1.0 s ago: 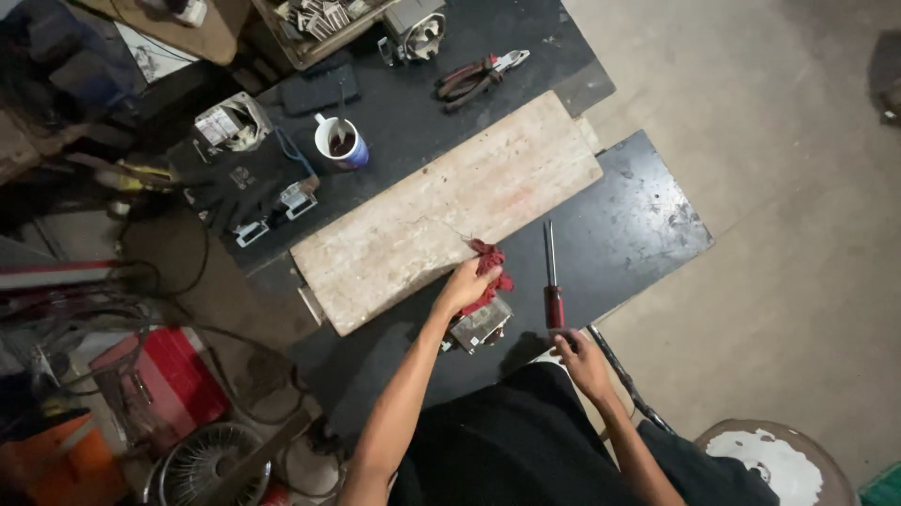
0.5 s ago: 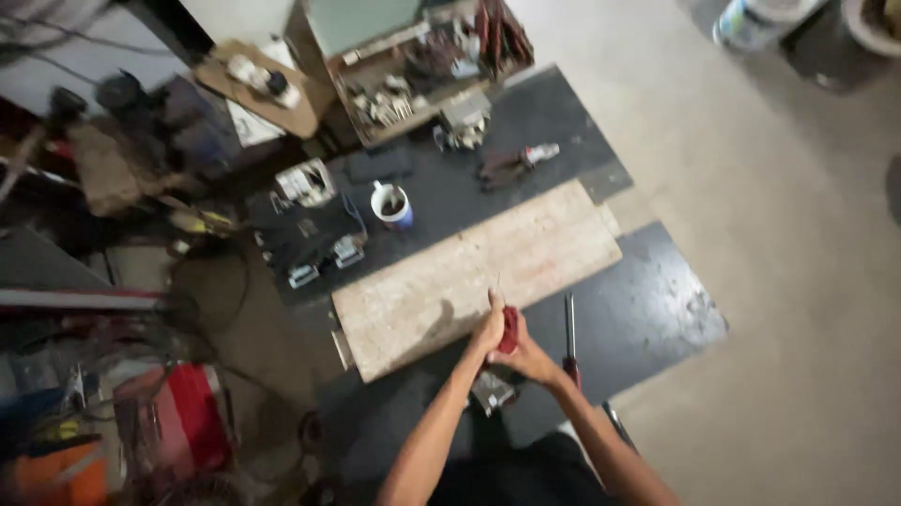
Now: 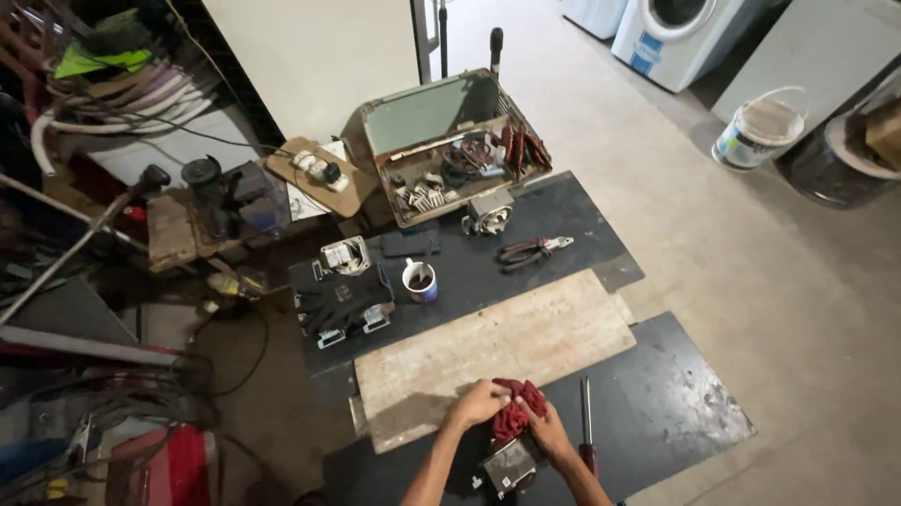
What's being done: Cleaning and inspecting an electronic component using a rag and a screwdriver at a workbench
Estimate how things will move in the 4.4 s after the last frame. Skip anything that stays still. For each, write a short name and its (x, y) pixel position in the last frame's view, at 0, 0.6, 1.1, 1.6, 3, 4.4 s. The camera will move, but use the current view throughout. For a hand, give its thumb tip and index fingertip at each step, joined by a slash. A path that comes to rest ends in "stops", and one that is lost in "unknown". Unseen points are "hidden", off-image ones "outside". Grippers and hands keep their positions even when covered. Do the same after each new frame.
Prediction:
red rag: (514, 409) (526, 400) (581, 335) (732, 314) (601, 332) (536, 384)
left hand: (509, 397)/(510, 396) (531, 445)/(493, 415) (535, 441)/(490, 412) (518, 413)/(499, 406) (525, 453)/(488, 418) (457, 439)/(460, 432)
right hand: (516, 396)/(513, 385) (531, 371)/(524, 383) (593, 307)/(586, 313) (761, 289)/(724, 276) (589, 316)/(583, 328) (539, 349)/(545, 374)

